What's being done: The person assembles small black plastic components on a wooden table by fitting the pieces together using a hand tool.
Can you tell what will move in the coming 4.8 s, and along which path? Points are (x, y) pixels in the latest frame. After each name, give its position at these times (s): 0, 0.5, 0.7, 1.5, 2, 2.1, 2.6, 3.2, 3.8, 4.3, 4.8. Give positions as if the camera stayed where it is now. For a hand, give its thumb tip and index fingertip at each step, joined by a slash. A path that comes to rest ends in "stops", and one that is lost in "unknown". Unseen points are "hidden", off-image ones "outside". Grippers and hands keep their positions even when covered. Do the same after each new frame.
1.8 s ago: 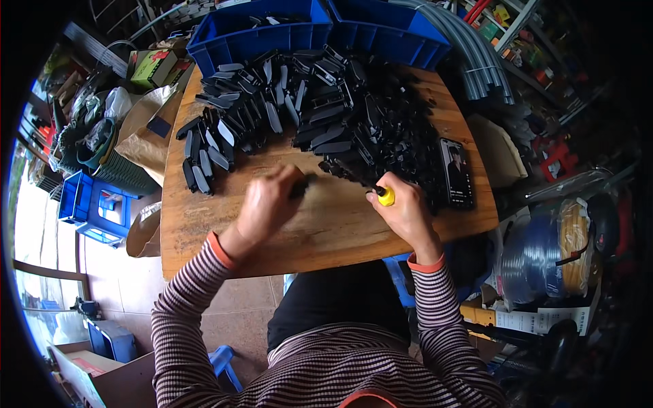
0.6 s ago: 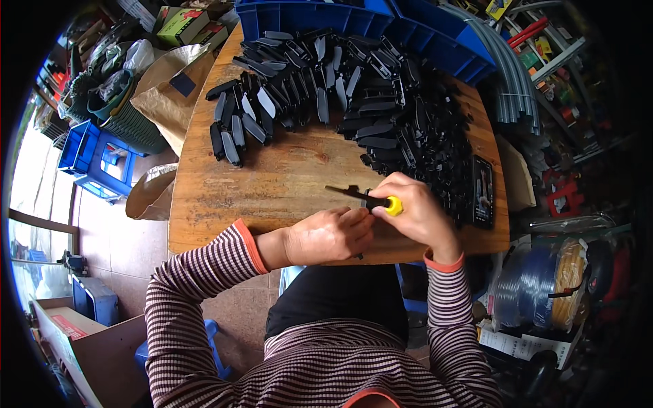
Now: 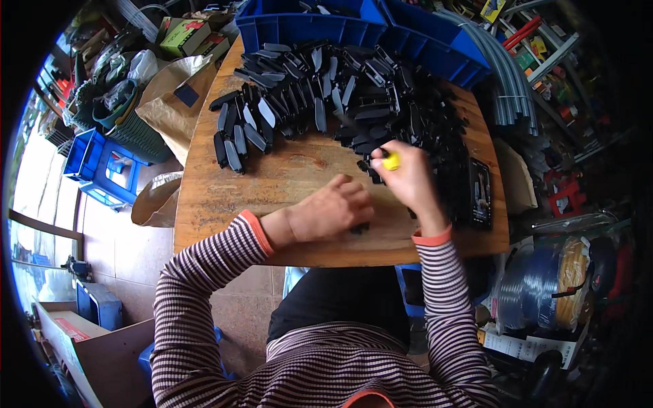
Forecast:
yellow-handled hand tool: (390, 160) (356, 157) (358, 158) (362, 161) (365, 166) (369, 168) (391, 169) (373, 171) (409, 207) (396, 221) (409, 175)
black plastic component: hidden hidden hidden (345, 189) (346, 198) (351, 203) (361, 217) (376, 220) (378, 221) (378, 225) (376, 232)
left hand: (344, 225)/(363, 209) (305, 145)/(318, 131) (319, 134)/(336, 123) (312, 214)/(327, 206) (321, 211)/(334, 196) (324, 222)/(337, 209) (341, 239)/(360, 225) (364, 248)/(383, 227) (362, 250)/(381, 230) (362, 255)/(379, 237) (362, 257)/(382, 238)
right hand: (376, 157)/(384, 155) (362, 158)/(359, 155) (362, 159)/(360, 156) (365, 163)/(366, 162) (369, 166)/(368, 164) (372, 168)/(371, 164) (383, 173)/(387, 164) (373, 173)/(376, 167) (395, 202)/(399, 193) (388, 214)/(389, 208) (385, 171)/(391, 170)

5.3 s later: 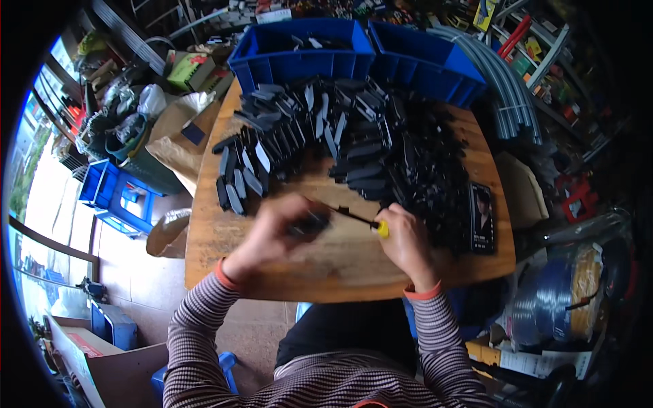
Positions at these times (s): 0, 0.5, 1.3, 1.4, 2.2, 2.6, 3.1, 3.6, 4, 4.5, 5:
yellow-handled hand tool: (382, 228) (363, 249) (388, 241) (386, 241) (394, 207) (392, 229) (400, 245) (404, 251) (390, 222) (381, 226) (403, 200)
black plastic component: hidden hidden hidden hidden hidden hidden hidden (347, 234) (355, 243) (364, 249) (363, 246)
left hand: (314, 227)/(323, 211) (310, 72)/(306, 58) (344, 274)/(357, 255) (344, 276)/(359, 258) (354, 286)/(370, 272) (341, 240)/(355, 228) (299, 144)/(300, 134) (337, 249)/(333, 238) (339, 260)/(361, 244) (351, 264)/(368, 246) (351, 267)/(366, 250)
right hand: (377, 231)/(379, 222) (370, 247)/(367, 239) (374, 238)/(379, 234) (373, 238)/(379, 234) (365, 205)/(370, 204) (382, 231)/(385, 220) (384, 245)/(393, 236) (386, 245)/(396, 241) (372, 220)/(380, 215) (377, 223)/(373, 215) (372, 211)/(375, 204)

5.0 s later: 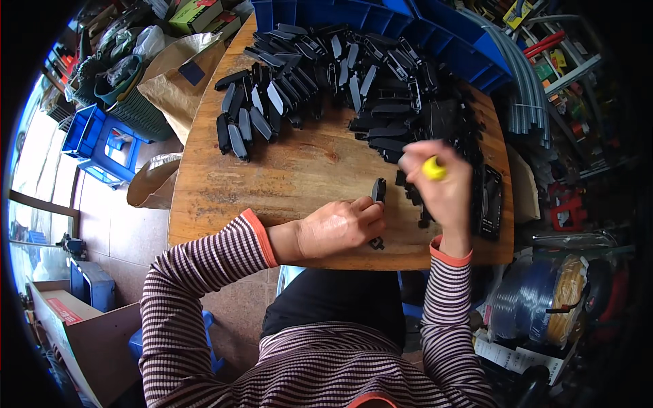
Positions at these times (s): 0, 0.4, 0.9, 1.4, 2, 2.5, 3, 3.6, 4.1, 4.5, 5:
yellow-handled hand tool: (434, 168) (465, 158) (428, 172) (394, 179) (409, 214) (431, 207) (385, 205) (427, 166) (395, 181) (386, 185) (384, 174)
black plastic component: hidden hidden hidden hidden (334, 139) (364, 221) (366, 229) (366, 229) (335, 146) hidden hidden
left hand: (361, 232)/(381, 216) (361, 226)/(381, 211) (371, 211)/(394, 204) (282, 109)/(293, 94) (339, 157)/(349, 140) (351, 224)/(373, 208) (353, 245)/(372, 232) (351, 248)/(371, 233) (337, 143)/(353, 115) (332, 3)/outside (308, 107)/(318, 86)
right hand: (398, 175)/(402, 167) (432, 139)/(433, 143) (412, 166)/(417, 160) (391, 182)/(397, 173) (400, 213)/(404, 204) (412, 201)/(421, 195) (383, 201)/(383, 193) (395, 148)/(399, 156) (392, 181)/(397, 175) (389, 186)/(388, 178) (387, 173)/(389, 171)

